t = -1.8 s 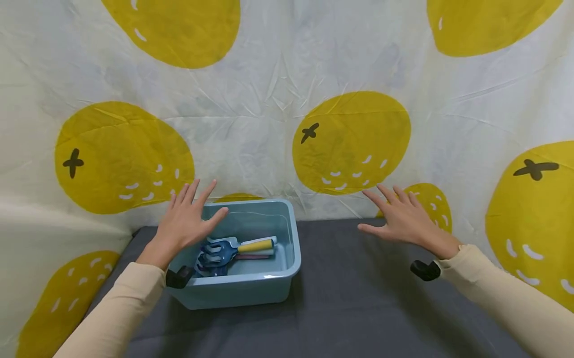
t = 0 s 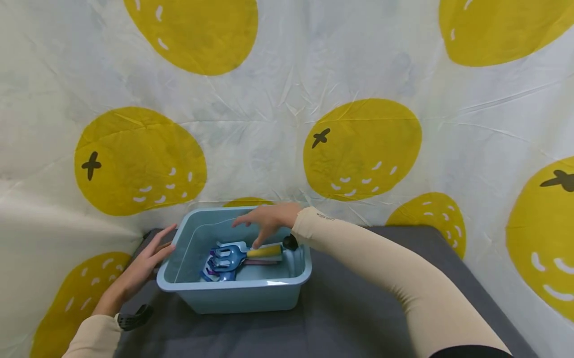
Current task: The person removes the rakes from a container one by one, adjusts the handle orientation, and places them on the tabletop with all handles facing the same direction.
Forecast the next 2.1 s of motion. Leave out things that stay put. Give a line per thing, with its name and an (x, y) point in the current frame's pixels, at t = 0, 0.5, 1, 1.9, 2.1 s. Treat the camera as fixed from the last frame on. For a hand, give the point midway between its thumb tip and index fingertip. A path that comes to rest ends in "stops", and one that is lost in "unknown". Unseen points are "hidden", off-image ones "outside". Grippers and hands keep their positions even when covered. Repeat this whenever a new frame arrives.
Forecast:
right hand: (246, 239) (253, 255) (256, 248) stops

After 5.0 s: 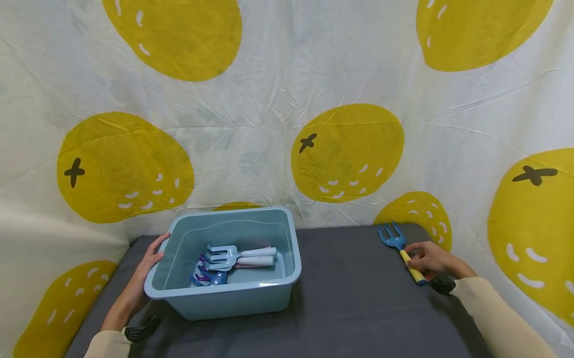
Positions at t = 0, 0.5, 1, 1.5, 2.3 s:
right hand: (414, 259) (414, 258) (411, 251) (386, 221) (312, 203)

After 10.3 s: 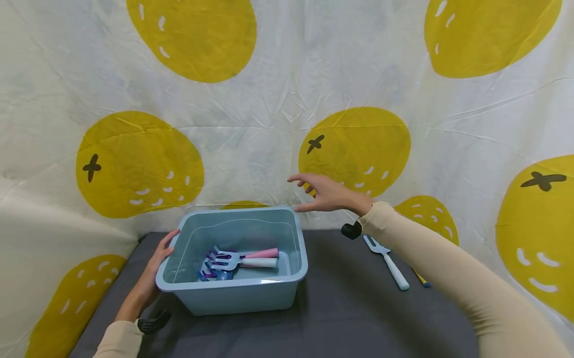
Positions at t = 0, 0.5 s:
right hand: (297, 196) (256, 211)

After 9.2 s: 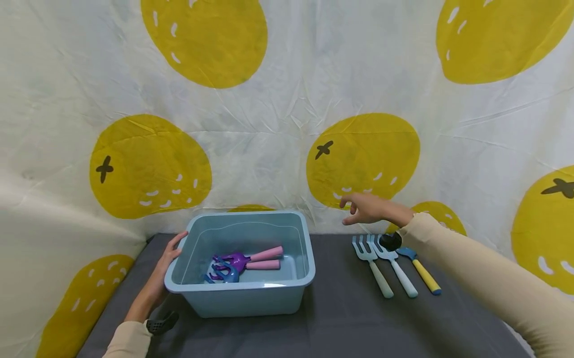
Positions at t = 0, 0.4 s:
right hand: (347, 217) (324, 201)

